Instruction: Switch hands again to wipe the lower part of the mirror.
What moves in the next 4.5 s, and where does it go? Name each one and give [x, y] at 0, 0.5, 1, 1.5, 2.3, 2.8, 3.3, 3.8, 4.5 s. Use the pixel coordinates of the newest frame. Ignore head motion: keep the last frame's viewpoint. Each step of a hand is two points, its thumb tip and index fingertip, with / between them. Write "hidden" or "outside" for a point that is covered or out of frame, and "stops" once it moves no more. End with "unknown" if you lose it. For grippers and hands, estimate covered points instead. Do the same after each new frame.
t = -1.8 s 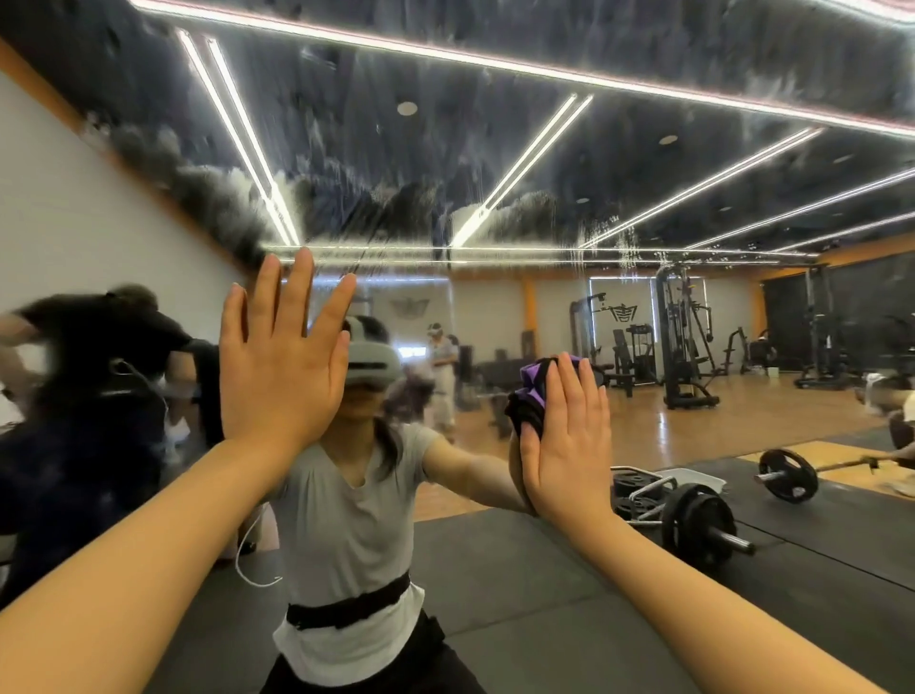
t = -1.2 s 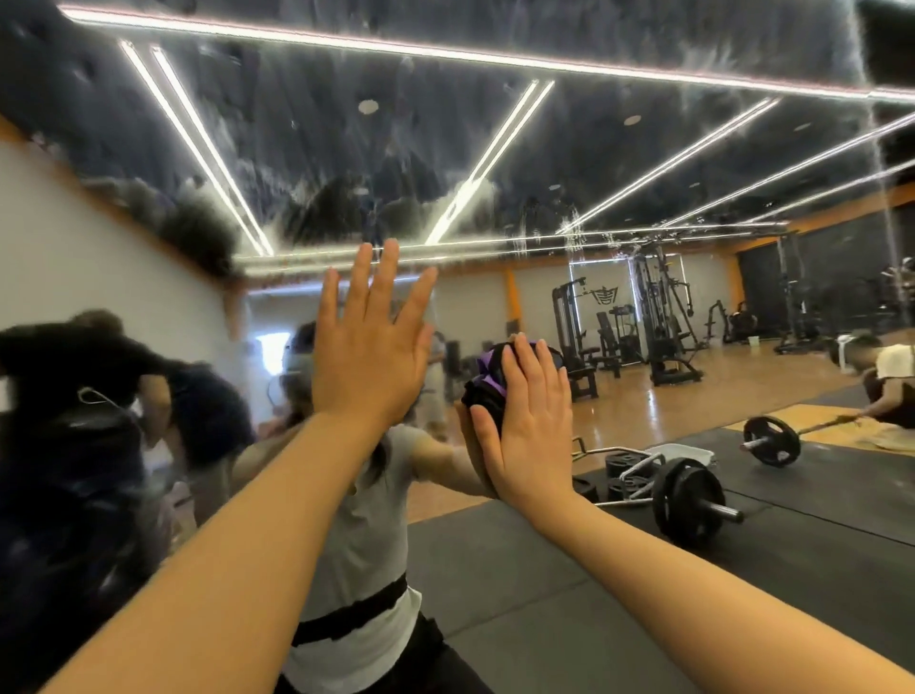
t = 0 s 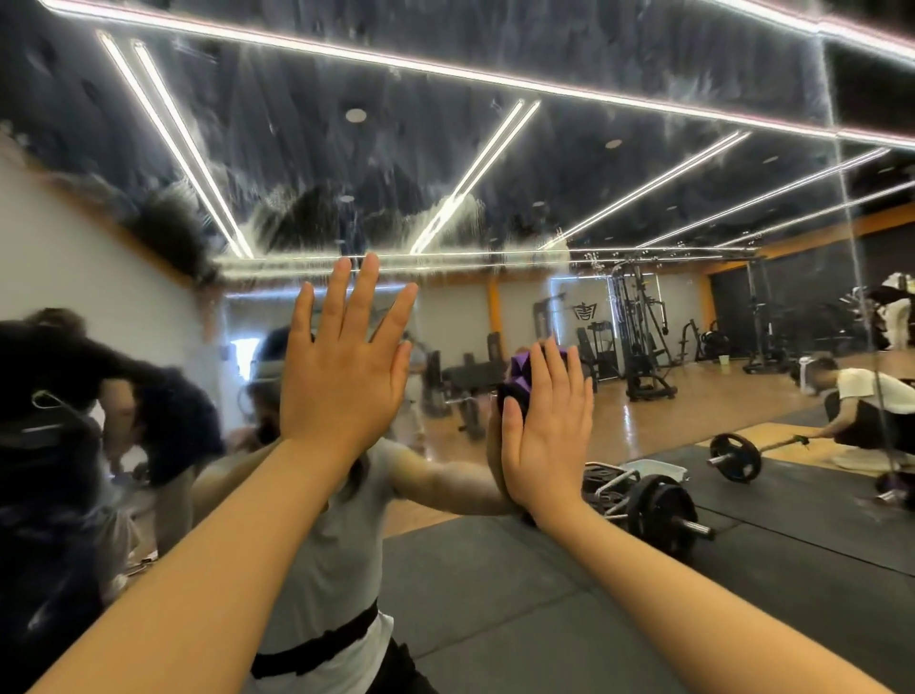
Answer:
black and purple cloth: [529, 384] [493, 224] [523, 311] [547, 434] [545, 423] [544, 417] [617, 340] [659, 329] [664, 337]
left hand: [404, 338]/[399, 277] [403, 338]/[399, 275] [404, 337]/[399, 276] [406, 338]/[401, 275] [403, 337]/[402, 272] [406, 343]/[407, 279] [480, 323]/[465, 296] [525, 323]/[499, 291] [513, 336]/[499, 288]
right hand: [513, 391]/[539, 343] [475, 223]/[501, 189] [504, 314]/[535, 277] [530, 441]/[558, 394] [525, 426]/[558, 384] [516, 418]/[561, 378] [599, 358]/[609, 308] [638, 364]/[631, 310] [643, 362]/[641, 307]

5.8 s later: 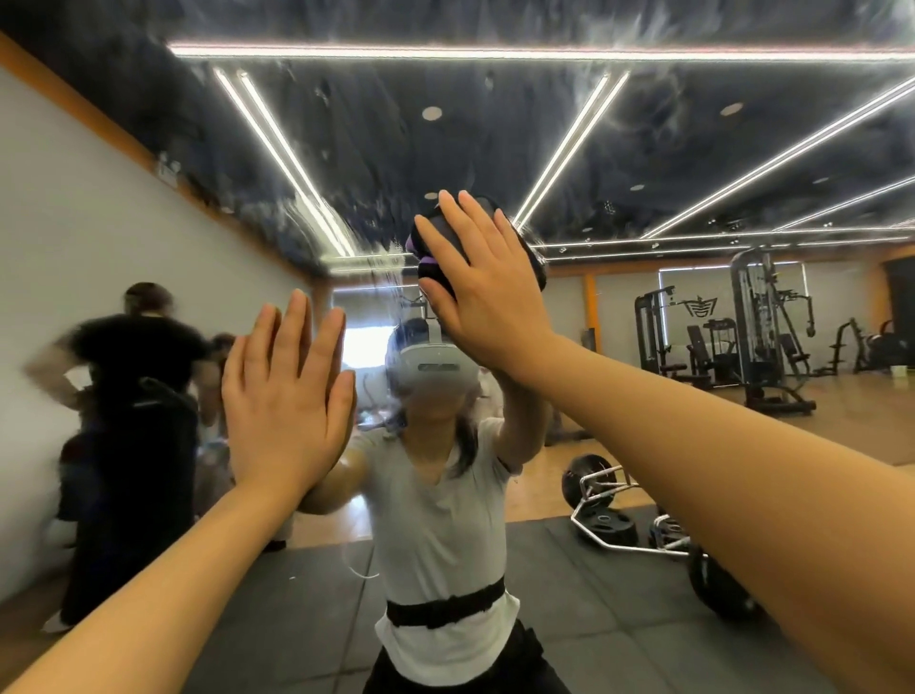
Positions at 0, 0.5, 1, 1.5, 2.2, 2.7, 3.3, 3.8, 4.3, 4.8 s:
black and purple cloth: [465, 248] [474, 387] [456, 254] [457, 424] [522, 303] [533, 426] [570, 326] [596, 435] [605, 287] [610, 381]
right hand: [424, 269]/[429, 217] [434, 429]/[409, 376] [414, 279]/[414, 223] [430, 471]/[407, 412] [491, 329]/[494, 268] [508, 467]/[495, 404] [549, 345]/[563, 285] [569, 458]/[581, 396] [585, 291]/[612, 244] [593, 396]/[613, 343]

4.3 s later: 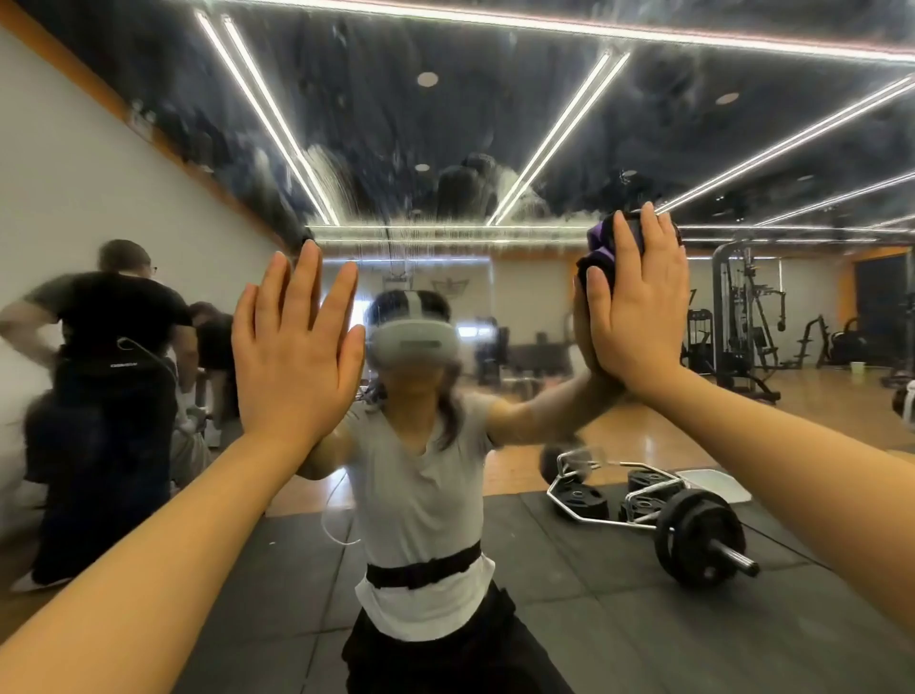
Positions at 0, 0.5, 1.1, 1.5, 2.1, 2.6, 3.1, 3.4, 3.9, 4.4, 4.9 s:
black and purple cloth: [615, 258] [614, 350] [653, 282] [651, 284] [665, 339] [684, 313] [699, 341] [720, 254] [723, 375] [752, 265] [758, 394]
left hand: [352, 321]/[337, 261] [353, 321]/[336, 260] [515, 345]/[530, 292] [547, 345]/[549, 288] [546, 346]/[547, 284] [546, 344]/[549, 282] stops
right hand: [596, 260]/[624, 215] [596, 363]/[618, 313] [628, 289]/[653, 237] [624, 299]/[655, 243] [644, 357]/[663, 303] [664, 323]/[689, 276] [681, 352]/[701, 303] [708, 260]/[736, 217] [712, 389]/[738, 343] [741, 269]/[768, 229] [744, 402]/[767, 356]

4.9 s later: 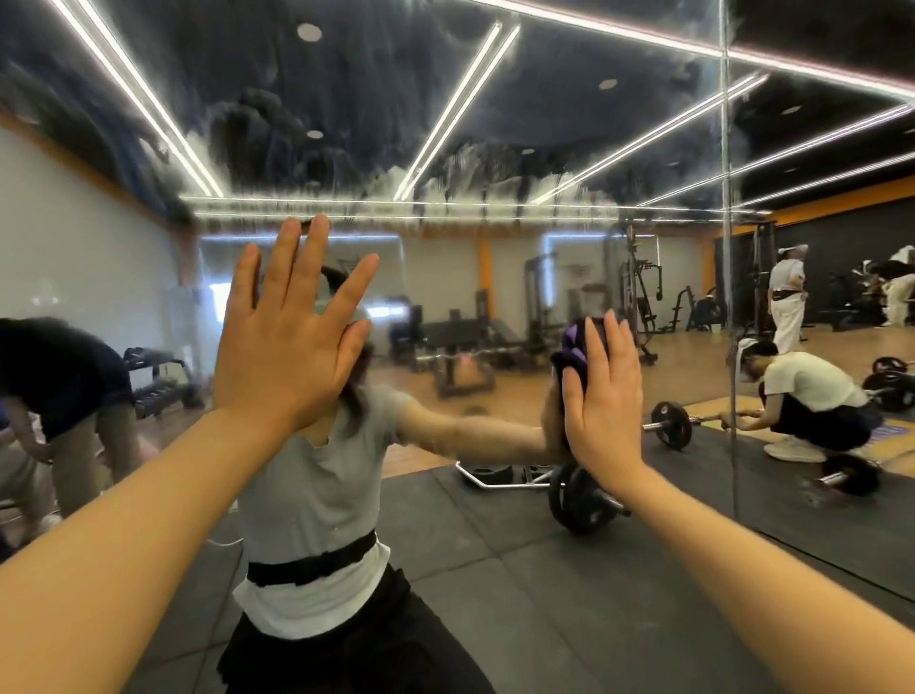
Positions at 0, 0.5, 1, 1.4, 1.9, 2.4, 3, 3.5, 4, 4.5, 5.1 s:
black and purple cloth: [583, 355] [590, 336] [575, 359] [591, 338] [591, 337] [586, 337] [549, 391] [614, 339] [661, 286] [581, 217] [571, 342]
left hand: [363, 309]/[363, 243] [363, 311]/[363, 242] [363, 312]/[362, 242] [380, 309]/[376, 244] [483, 345]/[491, 287] stops
right hand: [570, 364]/[591, 319] [575, 341]/[597, 304] [560, 368]/[579, 322] [578, 341]/[601, 303] [576, 343]/[599, 304] [575, 345]/[590, 303] [533, 412]/[546, 358] [601, 345]/[627, 305] [654, 288]/[676, 255] [569, 225]/[582, 183] [558, 357]/[576, 308]

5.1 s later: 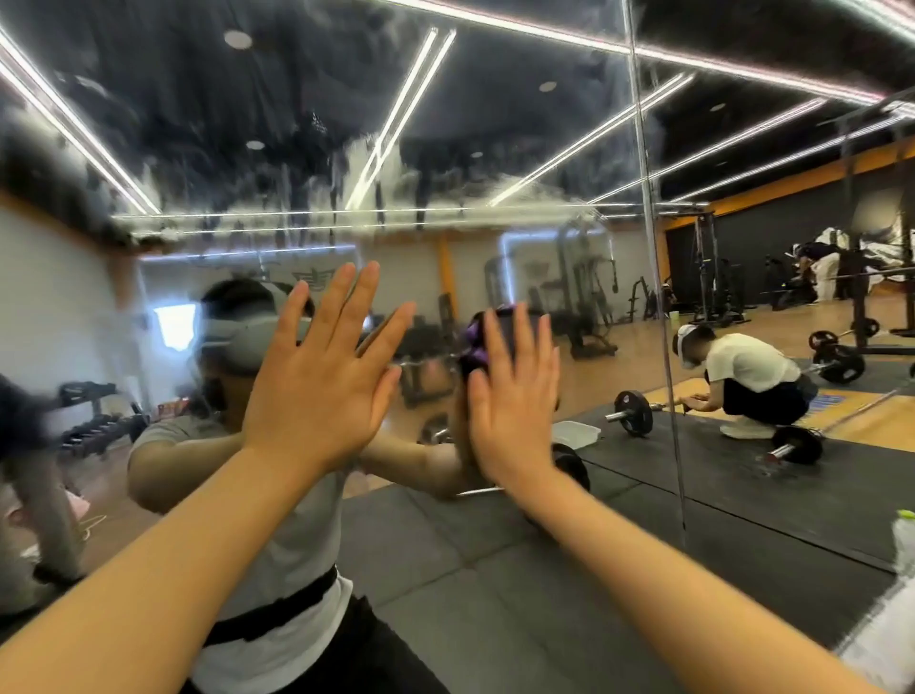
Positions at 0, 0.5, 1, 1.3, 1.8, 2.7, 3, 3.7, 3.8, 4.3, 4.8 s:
black and purple cloth: [493, 346] [553, 386] [537, 369] [530, 455] [512, 392] [466, 530] [455, 531] [445, 483] [461, 484] [607, 445] [525, 487]
left hand: [394, 358]/[399, 292] [396, 360]/[399, 292] [395, 358]/[400, 289] [396, 359]/[403, 290] [395, 359]/[403, 292] [390, 529]/[382, 449] [395, 527]/[379, 443] [403, 524]/[388, 446] stops
right hand: [480, 364]/[497, 309] [540, 396]/[558, 352] [526, 380]/[541, 338] [517, 470]/[528, 421] [499, 404]/[516, 357] [445, 551]/[464, 488] [436, 555]/[456, 489] [430, 509]/[429, 454] [442, 513]/[441, 456] [590, 457]/[607, 407] [507, 517]/[506, 460]

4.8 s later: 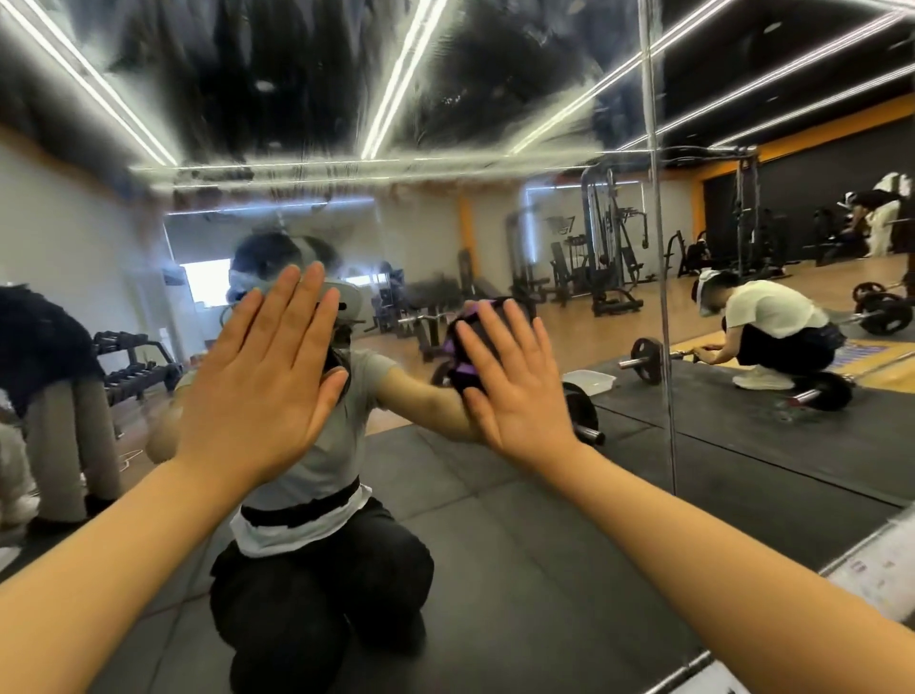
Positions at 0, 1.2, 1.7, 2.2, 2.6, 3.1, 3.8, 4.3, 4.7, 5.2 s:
black and purple cloth: [486, 343] [592, 412] [442, 448] [602, 441] [447, 471] [619, 454] [492, 498] [619, 474] [507, 500] [589, 494]
right hand: [466, 374]/[467, 315] [579, 422]/[602, 378] [418, 473]/[429, 416] [595, 445]/[619, 404] [419, 501]/[432, 443] [608, 461]/[635, 423] [473, 525]/[476, 470] [607, 485]/[638, 444] [483, 524]/[499, 469] [573, 503]/[594, 454]

